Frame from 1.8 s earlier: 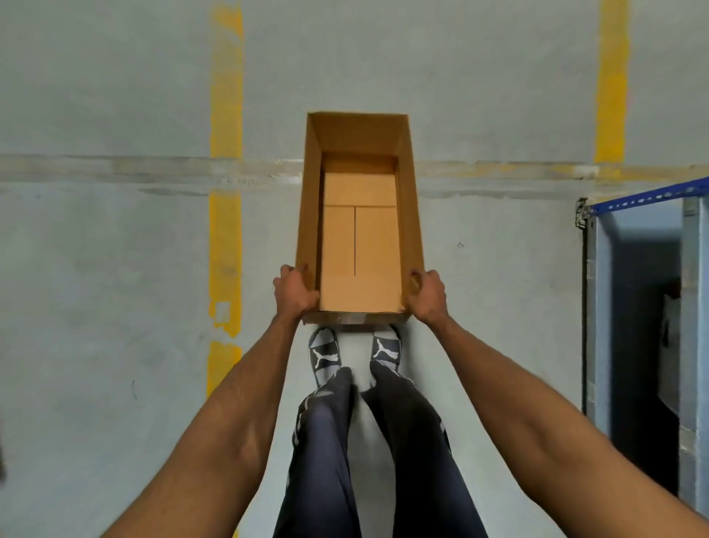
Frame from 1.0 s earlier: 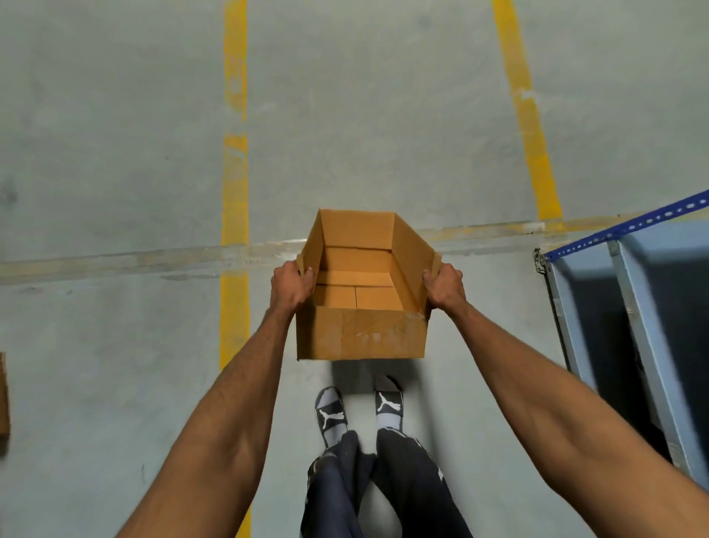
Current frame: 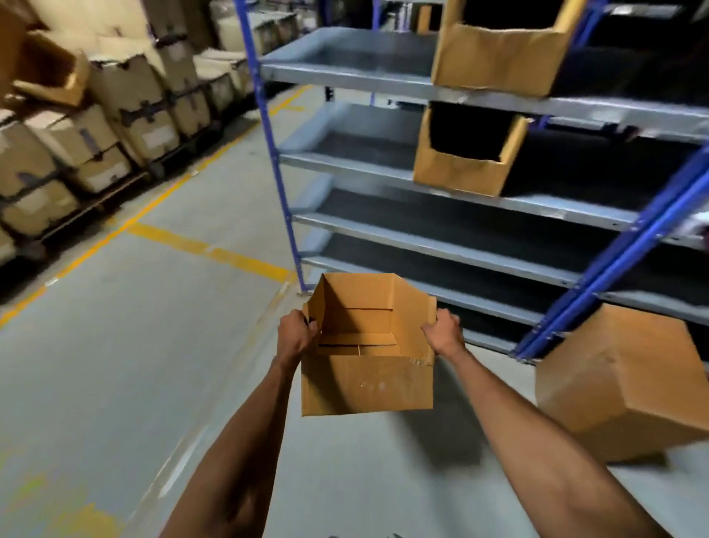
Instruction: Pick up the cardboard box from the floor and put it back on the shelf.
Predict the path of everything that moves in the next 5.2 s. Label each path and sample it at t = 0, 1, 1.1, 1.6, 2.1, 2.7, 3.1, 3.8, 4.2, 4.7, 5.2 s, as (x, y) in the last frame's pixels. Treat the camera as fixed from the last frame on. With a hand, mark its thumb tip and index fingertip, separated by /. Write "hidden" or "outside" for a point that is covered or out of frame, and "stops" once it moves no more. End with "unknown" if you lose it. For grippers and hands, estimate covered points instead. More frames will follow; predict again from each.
open-front cardboard bin box: (368, 345) (437, 268) (433, 268) (428, 269) (426, 271) (431, 256) (439, 243) (440, 235) (441, 231) (441, 239) (440, 238)
left hand: (314, 322)/(304, 334) (395, 246)/(389, 254) (389, 246)/(385, 254) (381, 257)/(382, 255) (374, 273)/(375, 276) (391, 247)/(384, 254) (402, 227)/(398, 228) (414, 201)/(409, 206) (409, 216)/(407, 200) (423, 235)/(432, 220) (424, 230)/(427, 221)
right hand: (423, 325)/(431, 324) (502, 276)/(508, 282) (495, 277)/(501, 284) (487, 286)/(492, 290) (469, 298)/(476, 304) (469, 276)/(475, 283) (480, 247)/(487, 252) (487, 219)/(490, 227) (484, 222)/(487, 226) (456, 242)/(454, 229) (457, 242)/(457, 231)

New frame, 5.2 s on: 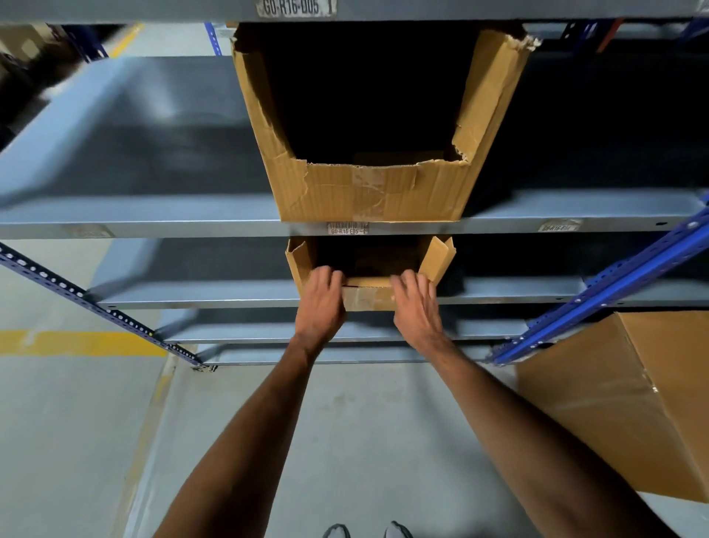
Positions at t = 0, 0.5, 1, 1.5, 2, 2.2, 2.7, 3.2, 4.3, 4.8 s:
open-front cardboard bin box: (369, 275) (369, 277) (370, 274) (371, 273) (349, 277) stops
left hand: (339, 299)/(339, 280) (300, 259)/(297, 269) (302, 257)/(300, 268) (306, 268)/(292, 262) (485, 317)/(483, 307) (659, 312)/(654, 298) outside outside outside outside
right hand: (402, 303)/(397, 282) (442, 254)/(457, 245) (439, 251)/(453, 243) (430, 264)/(446, 258) (520, 344)/(524, 331) (680, 343)/(688, 329) outside outside outside outside

